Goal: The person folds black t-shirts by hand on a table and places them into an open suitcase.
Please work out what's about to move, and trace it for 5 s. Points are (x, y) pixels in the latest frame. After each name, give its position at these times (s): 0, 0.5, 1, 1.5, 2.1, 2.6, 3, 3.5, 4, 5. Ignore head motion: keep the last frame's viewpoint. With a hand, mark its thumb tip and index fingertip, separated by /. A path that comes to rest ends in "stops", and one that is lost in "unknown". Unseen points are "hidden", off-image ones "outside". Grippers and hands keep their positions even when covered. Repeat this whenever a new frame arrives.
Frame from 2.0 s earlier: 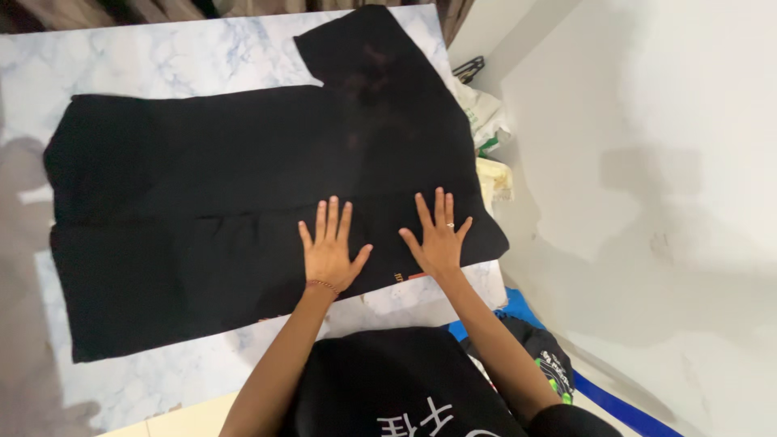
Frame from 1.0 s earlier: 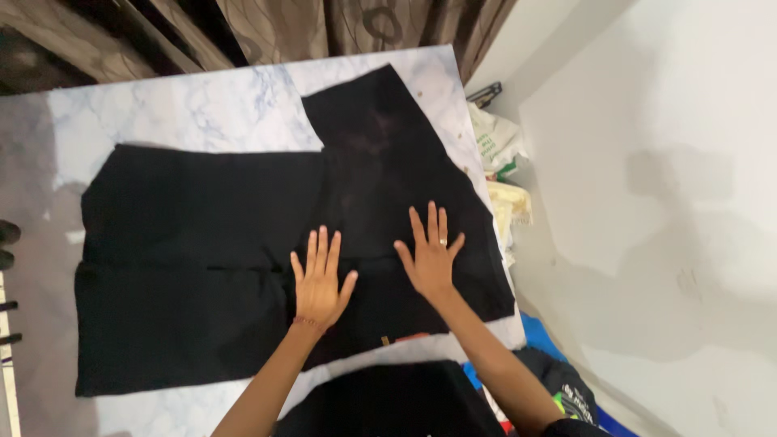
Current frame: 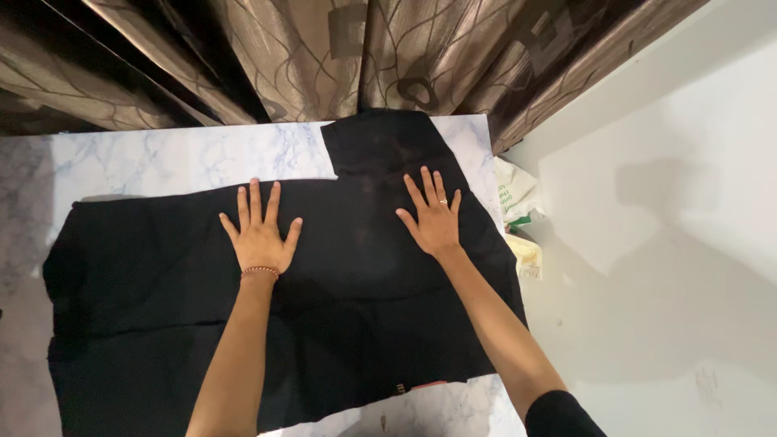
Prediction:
black t-shirt with orange print: (297, 291) (286, 293) (290, 289) (284, 325) (281, 325) (285, 325) (285, 320) (288, 323) (286, 325) (275, 326)
left hand: (299, 219)/(275, 183) (324, 209)/(316, 175) (333, 201)/(325, 190) (353, 315)/(347, 305) (357, 331)/(360, 327) (343, 350)/(376, 336) (364, 299)/(359, 295) (356, 277)/(351, 290) (355, 289)/(330, 262) (390, 318)/(398, 285)
right hand: (397, 210)/(407, 175) (406, 144)/(409, 120) (413, 137)/(408, 126) (449, 311)/(445, 300) (470, 352)/(460, 347) (451, 348)/(445, 340) (451, 276)/(460, 267) (443, 247)/(452, 244) (437, 255)/(446, 240) (443, 333)/(433, 295)

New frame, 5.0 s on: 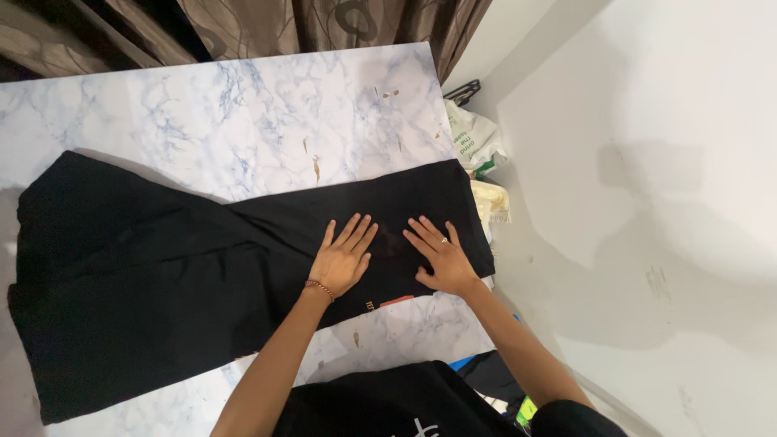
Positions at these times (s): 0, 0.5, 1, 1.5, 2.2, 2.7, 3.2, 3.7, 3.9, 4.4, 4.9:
black t-shirt with orange print: (253, 274) (257, 272) (257, 275) (253, 271) (261, 272) (261, 271) (273, 277) (260, 283) (245, 283) (252, 281) (243, 286)
left hand: (369, 257)/(374, 224) (355, 260)/(369, 229) (358, 267)/(372, 236) (370, 237)/(351, 198) (352, 242)/(330, 207) (351, 272)/(330, 230) (300, 294)/(294, 256) (193, 245)/(190, 232) (150, 217)/(142, 195) (118, 213)/(109, 200) (59, 315)/(23, 317)
right hand: (422, 266)/(409, 229) (439, 245)/(419, 230) (439, 250)/(420, 236) (383, 215)/(388, 181) (370, 214)/(385, 179) (352, 237)/(353, 203) (342, 244)/(341, 213) (267, 242)/(258, 223) (270, 241)/(263, 232) (283, 259)/(273, 247) (239, 271)/(221, 257)

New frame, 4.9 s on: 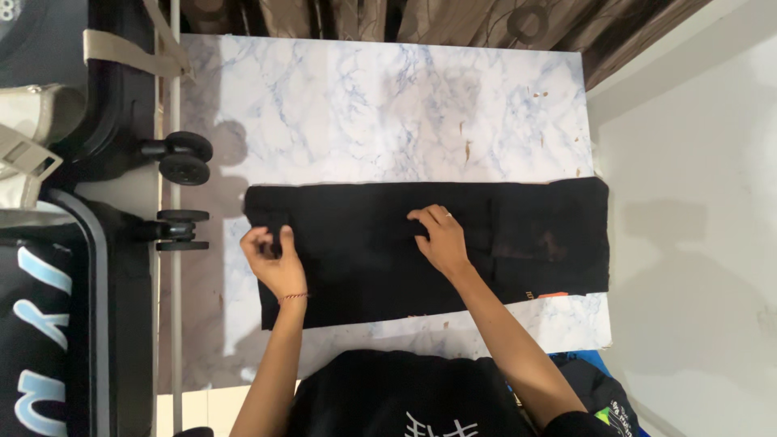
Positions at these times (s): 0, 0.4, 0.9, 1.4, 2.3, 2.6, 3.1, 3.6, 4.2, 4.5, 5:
black t-shirt with orange print: (427, 248) (429, 248) (426, 246) (428, 249) (422, 246) (418, 249) (420, 247) (421, 247) (413, 245) (413, 254) (415, 257)
left hand: (288, 233)/(267, 227) (255, 228)/(225, 215) (252, 259)/(248, 239) (257, 262)/(261, 240) (321, 232)/(319, 203) (288, 225)/(273, 193) (302, 235)/(270, 209) (311, 242)/(274, 213) (290, 232)/(252, 198) (307, 237)/(274, 208) (405, 254)/(381, 220)
right hand: (420, 235)/(413, 218) (418, 246)/(415, 241) (429, 257)/(423, 247) (469, 251)/(461, 251) (347, 227)/(327, 196) (323, 249)/(319, 212) (326, 246)/(338, 203) (338, 245)/(357, 201) (365, 253)/(372, 213) (437, 278)/(433, 239) (463, 276)/(448, 250)

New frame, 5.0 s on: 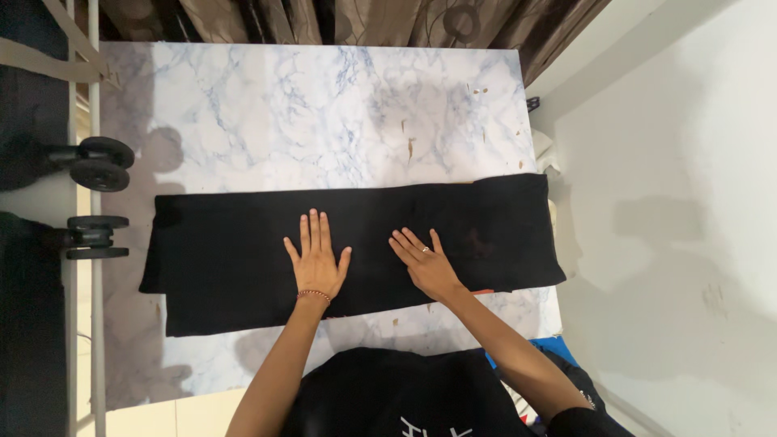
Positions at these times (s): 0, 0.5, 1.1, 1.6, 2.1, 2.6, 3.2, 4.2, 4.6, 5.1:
black t-shirt with orange print: (358, 250) (351, 249) (348, 254) (349, 250) (351, 252) (366, 267) (323, 258) (331, 278) (360, 253) (410, 236)
left hand: (348, 248)/(320, 215) (376, 227)/(358, 192) (383, 231)/(367, 196) (381, 230)/(373, 196) (358, 234)/(337, 201) (227, 297)/(179, 291) (187, 312)/(110, 336) (174, 330)/(176, 319) (241, 280)/(233, 270) (455, 246)/(436, 233)
right hand: (410, 265)/(392, 240) (387, 213)/(389, 181) (387, 225)/(399, 192) (414, 232)/(418, 198) (397, 246)/(396, 214) (315, 276)/(300, 240) (173, 262)/(122, 264) (167, 278)/(146, 272) (238, 224)/(216, 227) (441, 179)/(432, 179)

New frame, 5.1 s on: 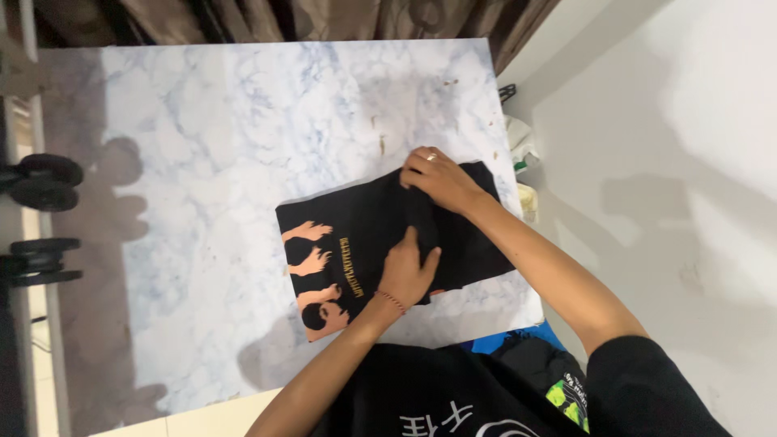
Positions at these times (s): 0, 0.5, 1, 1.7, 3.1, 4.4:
left hand: (437, 250)/(418, 238) (474, 250)/(455, 234) (476, 287)/(475, 252) (475, 277)/(485, 265) (432, 254)/(413, 219) (382, 208)/(389, 177)
right hand: (419, 184)/(410, 184) (461, 191)/(458, 188) (463, 186)/(448, 181) (462, 180)/(455, 174) (448, 214)/(459, 186) (435, 261)/(469, 238)

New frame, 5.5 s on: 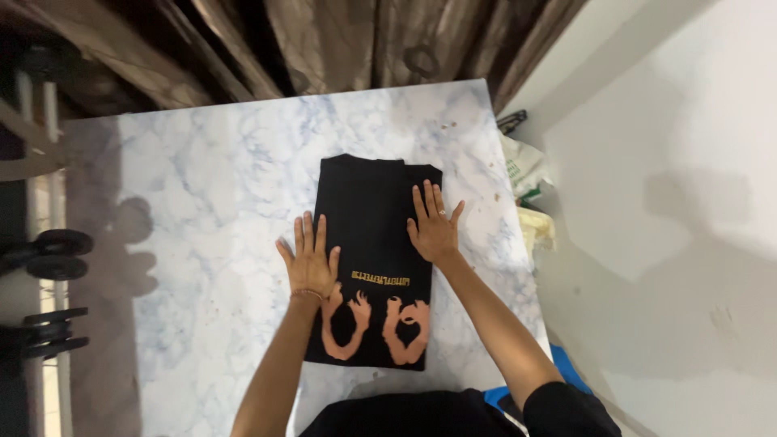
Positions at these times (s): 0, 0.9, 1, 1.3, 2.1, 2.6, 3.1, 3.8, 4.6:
black t-shirt with orange print: (375, 257) (361, 251) (363, 251) (362, 247) (358, 237) (358, 248) (363, 251) (361, 237) (361, 245)
left hand: (337, 245)/(320, 215) (331, 219)/(309, 186) (331, 220)/(309, 187) (330, 235)/(316, 202) (302, 292)/(316, 248) (320, 294)/(334, 254) (322, 300)/(333, 263) (307, 250)/(308, 271) (302, 266)/(302, 277)
right hand: (410, 220)/(417, 187) (378, 215)/(396, 182) (378, 214)/(395, 181) (392, 219)/(392, 193) (420, 262)/(404, 226) (418, 265)/(387, 260) (413, 289)/(392, 260) (418, 229)/(424, 246) (422, 244)/(423, 244)

